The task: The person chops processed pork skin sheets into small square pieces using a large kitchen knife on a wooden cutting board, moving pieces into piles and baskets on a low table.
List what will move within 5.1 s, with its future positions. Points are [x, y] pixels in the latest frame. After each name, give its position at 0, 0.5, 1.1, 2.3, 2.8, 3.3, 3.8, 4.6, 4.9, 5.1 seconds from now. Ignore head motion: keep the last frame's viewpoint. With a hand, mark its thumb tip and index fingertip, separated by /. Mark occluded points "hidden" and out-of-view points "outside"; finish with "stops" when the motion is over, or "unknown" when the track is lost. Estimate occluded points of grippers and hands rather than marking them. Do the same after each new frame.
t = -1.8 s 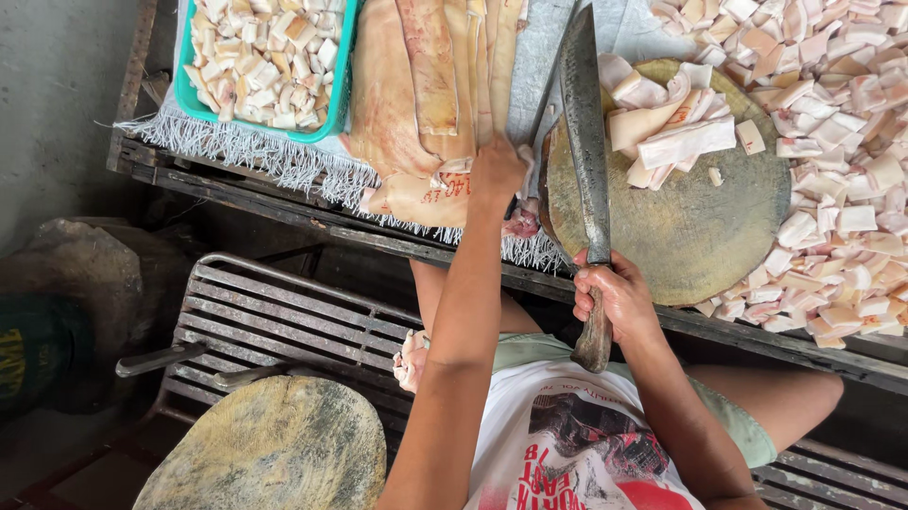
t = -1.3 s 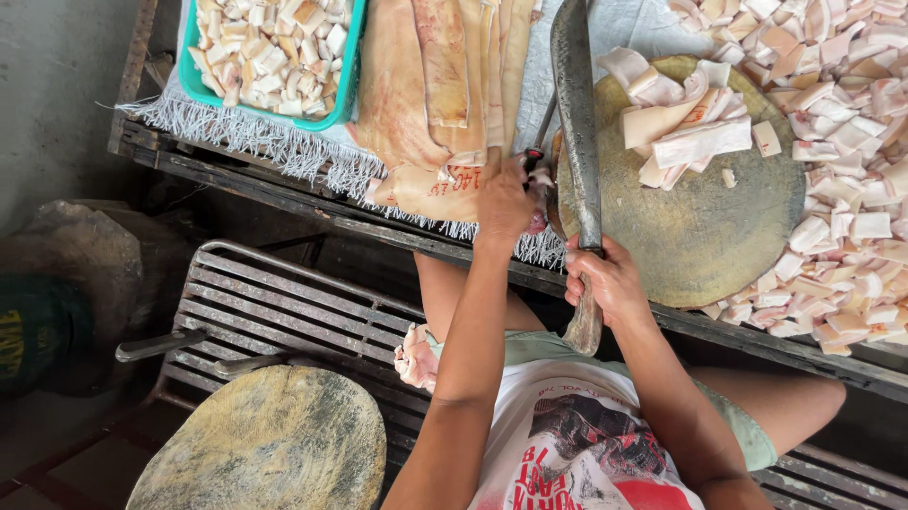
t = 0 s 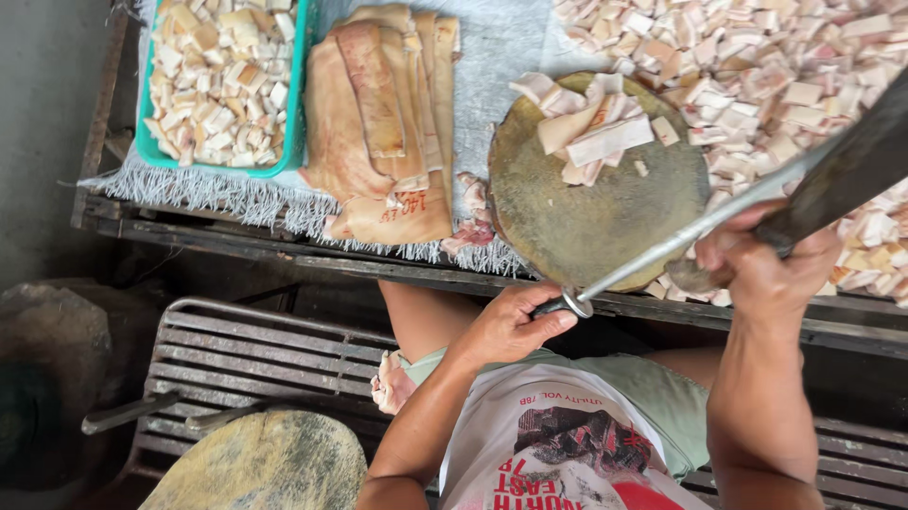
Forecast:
large kitchen knife: [844, 177] [902, 165] [645, 254] [514, 264] outside outside [496, 257] [643, 227] [833, 169] [540, 280]
honing steel with red and black handle: [681, 238] [730, 269] [642, 267] [664, 236] [778, 282] [800, 284] [701, 243] [728, 218] [705, 269] [626, 226]
left hand: [573, 317]/[574, 310] [605, 332]/[600, 320] [545, 350]/[543, 341] [565, 322]/[560, 307] [593, 359]/[593, 345] [608, 353]/[610, 332] [581, 338]/[582, 334] [583, 312]/[577, 301] [593, 339]/[589, 328] [549, 318]/[546, 317]
right hand: [728, 243]/[728, 233] [755, 277]/[755, 267] [715, 306]/[737, 300] [607, 348]/[615, 336] [828, 308]/[836, 302] [772, 316]/[777, 311] [620, 322]/[632, 307] [658, 366]/[661, 365] [697, 308]/[692, 306] [616, 359]/[621, 348]

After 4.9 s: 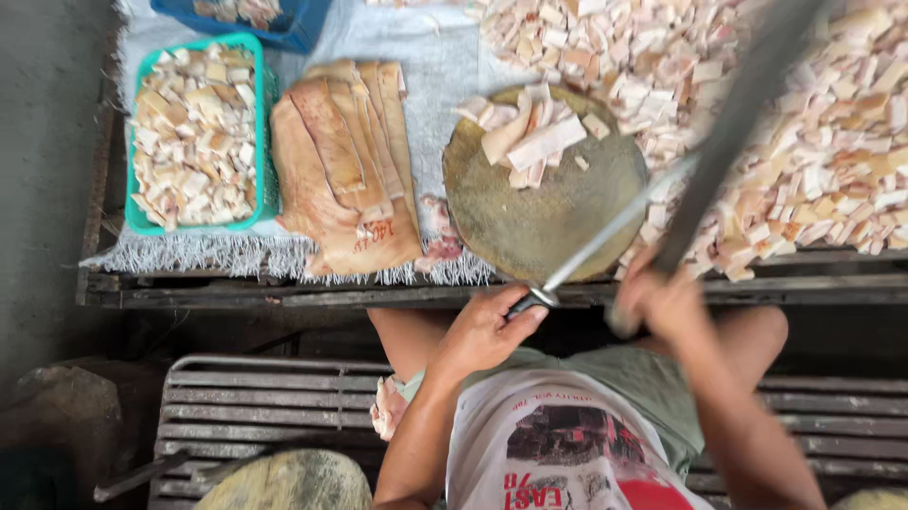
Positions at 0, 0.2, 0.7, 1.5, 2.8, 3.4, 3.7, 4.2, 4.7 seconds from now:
large kitchen knife: [724, 142] [501, 281] [835, 169] [592, 214] [536, 183] [444, 221] [538, 168] [593, 196] [652, 200]
honing steel with red and black handle: [610, 231] [548, 210] [598, 229] [584, 208] [431, 144] [430, 147] [424, 167] [439, 164] [439, 164]
wide pork skin strip: [546, 143] [546, 143] [546, 143] [546, 143] [546, 143] [546, 143] [546, 143] [546, 143] [572, 140]
left hand: [537, 315]/[535, 307] [502, 306]/[502, 307] [505, 340]/[506, 332] [522, 287]/[520, 282] [432, 226]/[436, 236] [397, 247]/[402, 248] [418, 216]/[408, 217] [545, 163]/[530, 118] [580, 153]/[580, 131]
right hand: [642, 283]/[638, 281] [581, 344]/[585, 333] [738, 262]/[737, 270] [593, 331]/[599, 331] [542, 297]/[546, 294] [503, 300]/[505, 298] [553, 279]/[554, 274] [596, 266]/[587, 270] [646, 262]/[643, 261]

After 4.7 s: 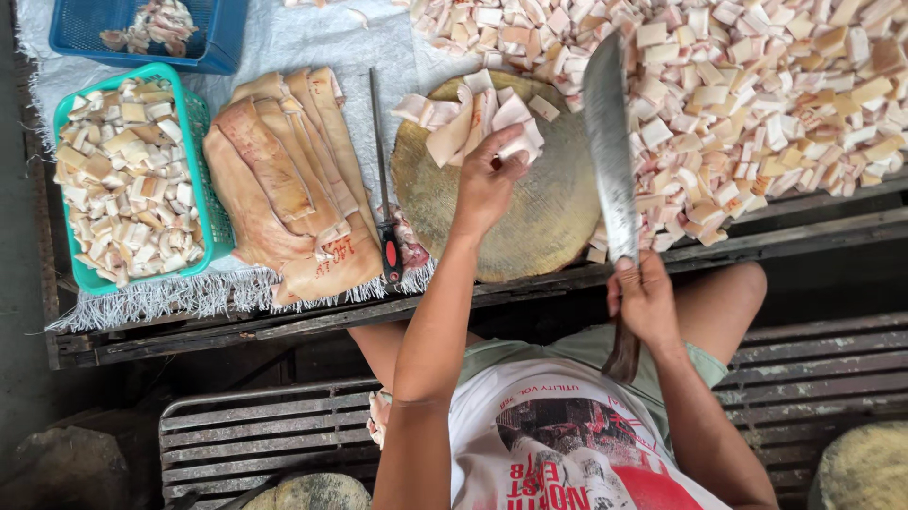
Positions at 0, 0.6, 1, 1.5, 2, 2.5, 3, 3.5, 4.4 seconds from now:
large kitchen knife: [616, 191] [552, 229] [528, 248] [522, 245] [511, 254] [503, 254] [509, 262] [608, 219] [666, 175]
wide pork skin strip: [516, 142] [468, 240] [460, 233] [456, 247] [457, 264] [461, 261] [448, 262] [450, 165] [449, 175]
pale pork skin strip: hidden [493, 215] [493, 215] [493, 215] [493, 215] [493, 215] [493, 215] [511, 227] [547, 235]
left hand: [527, 156]/[524, 129] [447, 249]/[434, 233] [442, 230]/[438, 219] [432, 255]/[439, 242] [428, 279]/[431, 270] [440, 276]/[435, 268] [425, 276]/[421, 264] [498, 212]/[511, 191] [515, 270]/[510, 234]
right hand: [619, 261]/[615, 258] [608, 300]/[604, 262] [604, 324]/[585, 284] [588, 331]/[580, 290] [580, 349]/[567, 304] [580, 337]/[560, 297] [585, 335]/[567, 299] [639, 300]/[644, 259] [674, 307]/[691, 269]

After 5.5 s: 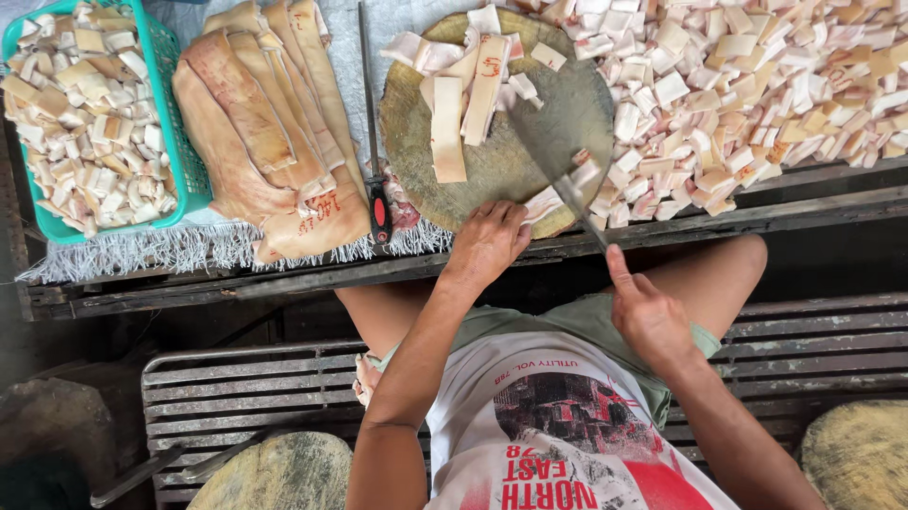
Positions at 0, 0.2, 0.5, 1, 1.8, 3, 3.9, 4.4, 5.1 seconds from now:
large kitchen knife: [565, 191] [599, 166] [550, 201] [548, 210] [621, 164] [630, 145] [580, 165] [567, 172] [569, 185]
wide pork skin strip: [447, 130] [447, 130] [447, 130] [447, 130] [475, 130] [533, 203] [518, 216] [513, 216] [508, 218]
pale pork skin strip: [558, 193] [538, 207] [536, 204] [530, 211] hidden hidden hidden hidden hidden
left hand: [523, 228]/[519, 214] [525, 227]/[519, 215] [525, 225]/[520, 214] [529, 236]/[515, 217] [472, 159]/[456, 140] [522, 227]/[518, 197] [506, 247]/[503, 228] [509, 242]/[506, 227] [510, 240]/[498, 230]
right hand: [631, 292]/[622, 248] [650, 283]/[659, 238] [619, 301]/[609, 256] [620, 311]/[608, 269] [668, 264]/[669, 216] [664, 286]/[684, 247] [639, 289]/[645, 247] [633, 292]/[638, 251] [617, 308]/[624, 267]

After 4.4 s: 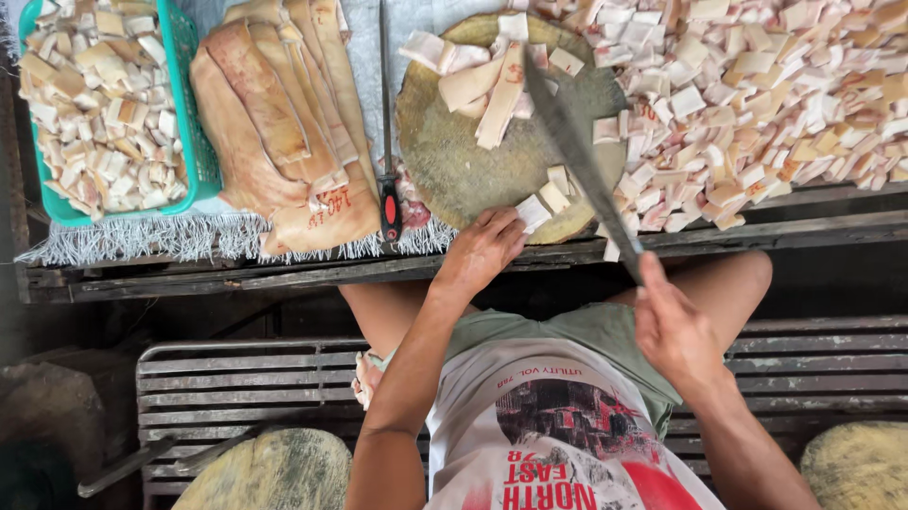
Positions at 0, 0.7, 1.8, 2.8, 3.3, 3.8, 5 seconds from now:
large kitchen knife: [586, 173] [587, 186] [626, 157] [670, 145] [632, 159] [623, 161] [552, 254]
pale pork skin strip: hidden hidden hidden [548, 210] [538, 212] [530, 214] [538, 206]
left hand: [521, 240]/[520, 224] [524, 238]/[512, 227] [493, 120]/[480, 101] [516, 240]/[511, 214] [516, 237]/[512, 216] [518, 235]/[512, 214] [449, 144]/[440, 135]
right hand: [644, 296]/[653, 255] [627, 311]/[639, 271] [671, 263]/[672, 215] [684, 293]/[711, 259] [672, 301]/[688, 263] [664, 311]/[681, 271] [629, 337]/[619, 293]

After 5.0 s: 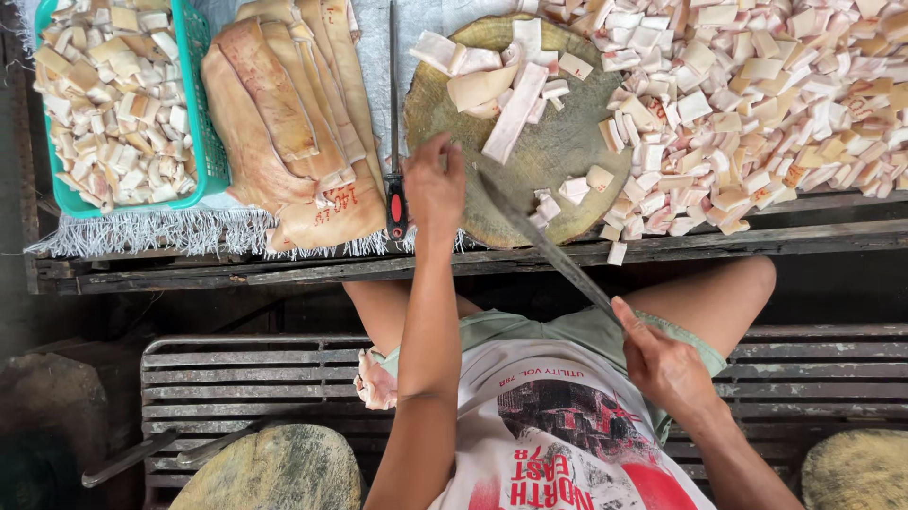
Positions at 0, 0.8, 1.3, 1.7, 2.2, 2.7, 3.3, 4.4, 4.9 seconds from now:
large kitchen knife: [556, 258] [612, 186] [578, 206] [598, 194] [572, 215] [560, 222] [557, 222] [604, 174] [632, 171]
pork skin strip with red stamp: [515, 112] [553, 210] [544, 213] [540, 217] [536, 220] [535, 220] [531, 219] hidden hidden
curved pork skin strip: [480, 88] [480, 88] [480, 88] [480, 88] [480, 88] [480, 88] [480, 88] [496, 93] [561, 201]
left hand: [456, 147]/[447, 138] [522, 237]/[527, 206] [507, 245]/[506, 217] [509, 245]/[509, 220] [510, 250]/[511, 231] [519, 246]/[515, 236] [522, 240]/[519, 230] [510, 116]/[506, 111] [515, 236]/[531, 215]
right hand: [632, 342]/[623, 299] [656, 291]/[660, 245] [642, 307]/[635, 264] [634, 298]/[641, 264] [627, 304]/[631, 267] [618, 312]/[615, 273] [619, 326]/[613, 280] [648, 271]/[649, 230] [666, 293]/[681, 248]

